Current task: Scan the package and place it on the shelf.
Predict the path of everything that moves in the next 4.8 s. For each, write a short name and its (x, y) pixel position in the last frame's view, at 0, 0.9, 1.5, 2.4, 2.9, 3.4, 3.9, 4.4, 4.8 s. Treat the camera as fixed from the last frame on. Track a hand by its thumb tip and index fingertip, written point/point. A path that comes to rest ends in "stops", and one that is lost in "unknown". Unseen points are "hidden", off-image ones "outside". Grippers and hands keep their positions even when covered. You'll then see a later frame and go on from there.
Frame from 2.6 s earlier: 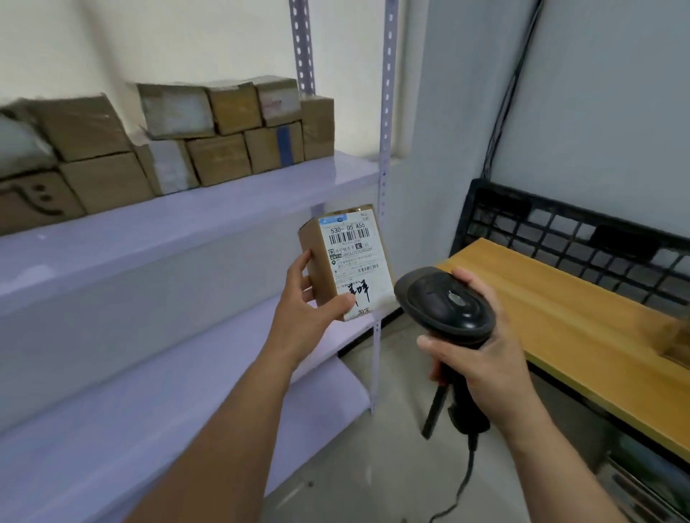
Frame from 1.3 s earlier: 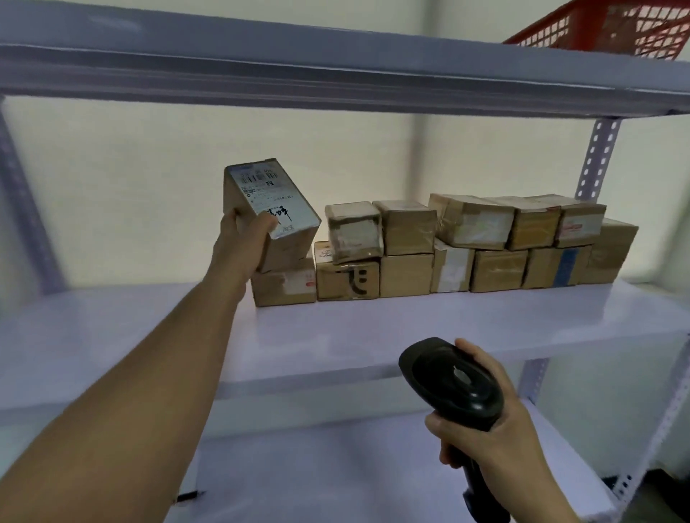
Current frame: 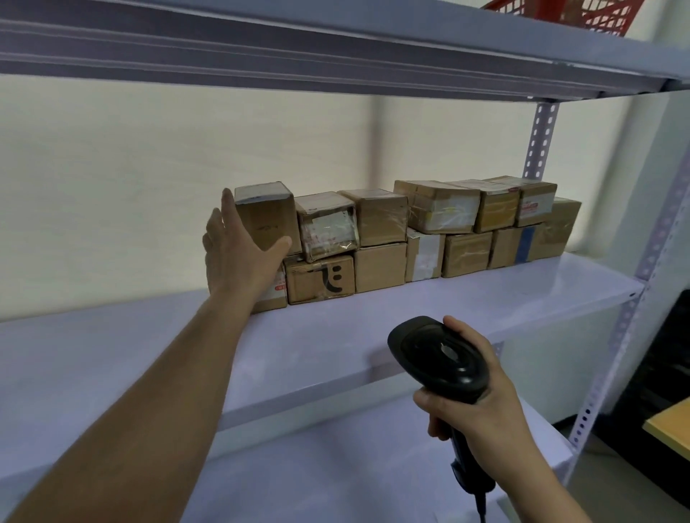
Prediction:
black handheld barcode scanner: (442, 369) outside outside outside outside outside hidden hidden hidden
left hand: (286, 236)/(223, 189) outside/(678, 417) outside outside outside outside outside outside outside
right hand: (413, 404)/(438, 326) outside outside outside outside outside unknown

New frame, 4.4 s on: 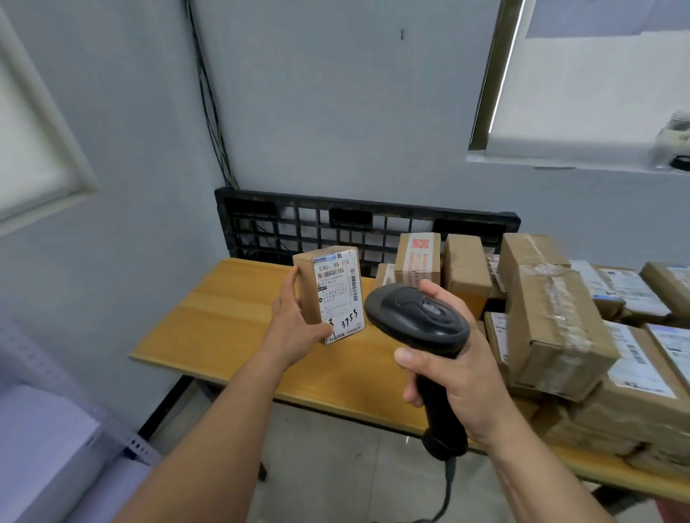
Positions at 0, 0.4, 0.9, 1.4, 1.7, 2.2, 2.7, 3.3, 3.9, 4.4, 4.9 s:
black handheld barcode scanner: (420, 330) (400, 395) (175, 515) outside outside hidden hidden hidden hidden hidden hidden
small cardboard box marked 3753: (330, 293) (290, 330) (64, 411) outside hidden hidden hidden hidden hidden hidden hidden
left hand: (334, 333)/(301, 263) (298, 376)/(252, 304) (56, 479)/outside outside unknown
right hand: (393, 363)/(413, 284) (360, 442)/(394, 328) outside/(170, 426) outside unknown

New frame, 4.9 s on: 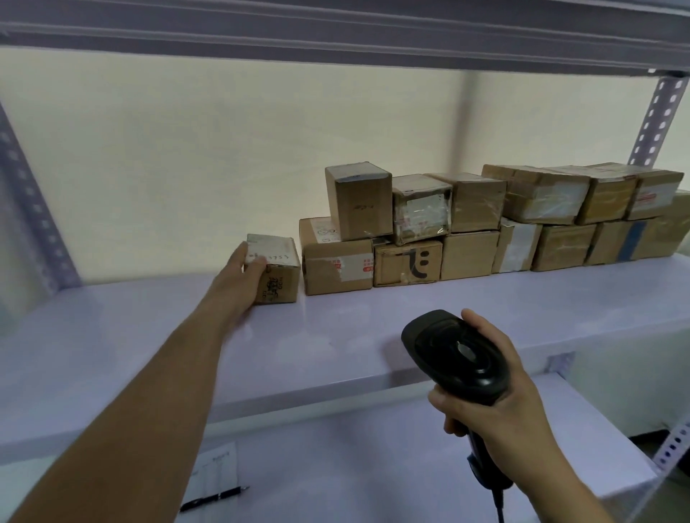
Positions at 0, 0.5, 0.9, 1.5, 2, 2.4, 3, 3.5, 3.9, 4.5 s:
black handheld barcode scanner: (457, 367) (475, 378) (565, 415) outside hidden hidden hidden hidden hidden hidden
left hand: (260, 252)/(246, 237) (282, 286)/(257, 249) (352, 294)/(310, 254) outside outside unknown
right hand: (426, 403)/(456, 317) (443, 417)/(472, 331) (522, 452)/(567, 358) outside unknown

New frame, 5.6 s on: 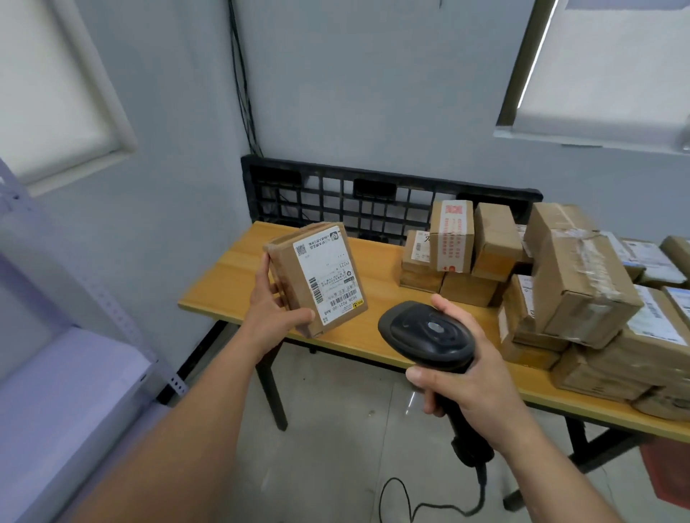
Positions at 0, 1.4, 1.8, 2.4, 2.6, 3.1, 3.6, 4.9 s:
black handheld barcode scanner: (429, 345) hidden hidden hidden hidden hidden hidden outside

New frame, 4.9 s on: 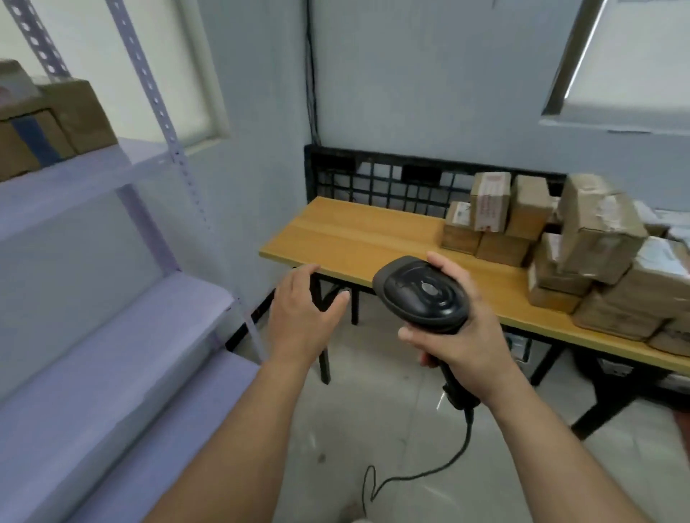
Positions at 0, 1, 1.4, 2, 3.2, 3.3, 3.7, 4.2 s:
black handheld barcode scanner: (424, 304) outside outside outside (668, 310) (639, 321) (475, 402) outside
taped cardboard box marked 100291: (601, 235) (643, 200) (650, 207) (643, 217) (523, 281) (490, 291) (301, 354) outside
left hand: (344, 290)/(316, 263) (656, 222)/(602, 193) (640, 232)/(598, 201) (579, 271)/(532, 220) (484, 341)/(426, 271) (459, 348)/(399, 277) (316, 407)/(231, 330) outside
right hand: (398, 339)/(421, 255) (676, 272)/outside outside outside (660, 349)/(636, 253) (632, 364)/(605, 261) (438, 461)/(462, 324) outside

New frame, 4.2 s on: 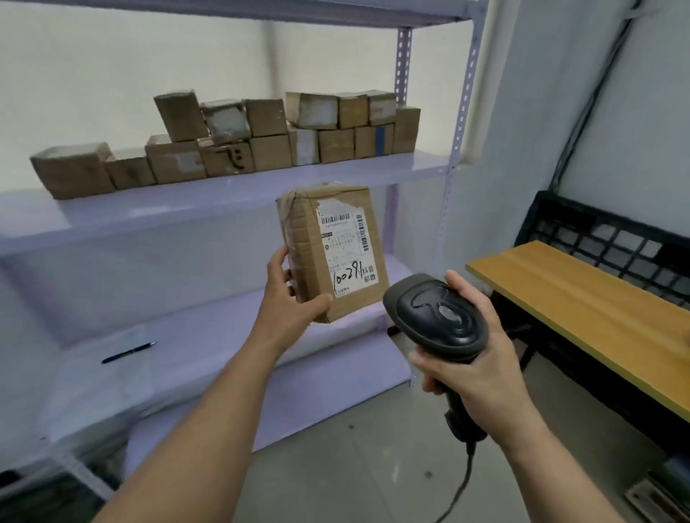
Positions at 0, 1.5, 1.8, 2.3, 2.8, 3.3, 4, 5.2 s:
black handheld barcode scanner: (439, 328) (106, 205) (87, 203) (88, 194) (107, 202) (202, 236) (440, 293) outside
taped cardboard box marked 100291: (333, 251) outside outside (9, 175) outside outside hidden hidden
left hand: (329, 296)/(292, 243) outside outside outside outside (146, 219)/(123, 200) (400, 274)/(386, 247) outside
right hand: (411, 360)/(442, 278) (98, 233)/(95, 172) (85, 231)/(75, 171) (85, 222)/(75, 164) (101, 226)/(101, 170) (190, 261)/(197, 201) (414, 312)/(454, 255) outside

